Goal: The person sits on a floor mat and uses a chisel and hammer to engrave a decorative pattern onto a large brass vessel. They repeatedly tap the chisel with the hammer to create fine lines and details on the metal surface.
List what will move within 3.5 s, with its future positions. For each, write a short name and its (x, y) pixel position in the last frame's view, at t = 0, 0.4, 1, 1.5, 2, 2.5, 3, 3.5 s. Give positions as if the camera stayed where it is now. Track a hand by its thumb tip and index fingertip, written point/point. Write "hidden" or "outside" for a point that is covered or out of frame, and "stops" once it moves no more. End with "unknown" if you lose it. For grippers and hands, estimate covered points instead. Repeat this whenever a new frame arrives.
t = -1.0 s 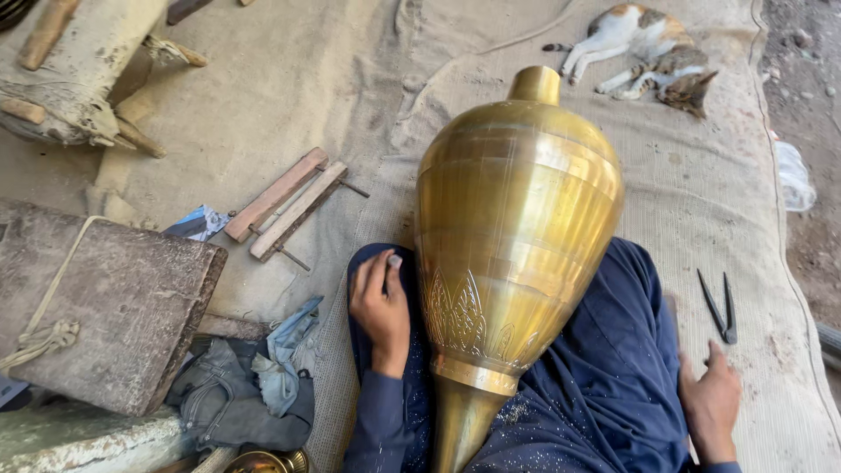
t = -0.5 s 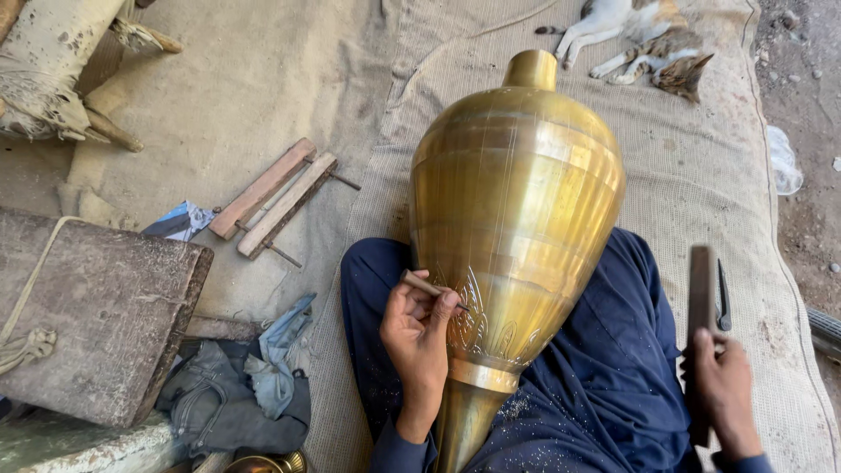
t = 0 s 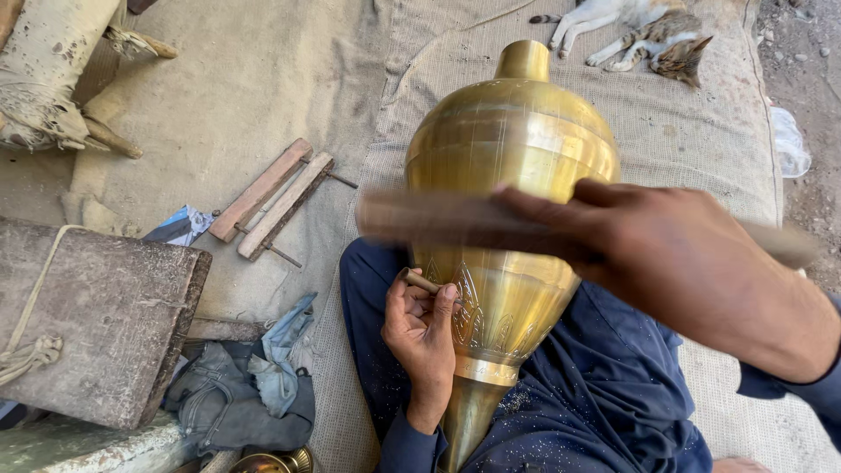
small metal chisel: (428, 285) (439, 279) (488, 296) (473, 286) (478, 289) (439, 276) (403, 286) (539, 336)
flat wooden hammer stick: (578, 230) (596, 239) (637, 329) (631, 307) (618, 296) (611, 251) (682, 262) hidden
large brass vessel: (506, 243) (506, 243) (506, 243) (506, 243) (506, 243) (506, 243) (506, 243) (528, 224)
left hand: (449, 288)/(421, 266) (460, 286)/(448, 274) (483, 313)/(505, 276) (476, 305)/(494, 269) (476, 301)/(495, 269) (457, 289)/(448, 268) (419, 292)/(400, 265) (546, 353)/(530, 333)
right hand: (581, 263)/(521, 195) (601, 253)/(502, 211) (643, 368)/(638, 293) (631, 346)/(648, 275) (626, 328)/(616, 261) (604, 282)/(541, 221) (657, 302)/(691, 236) (672, 351)/(685, 320)

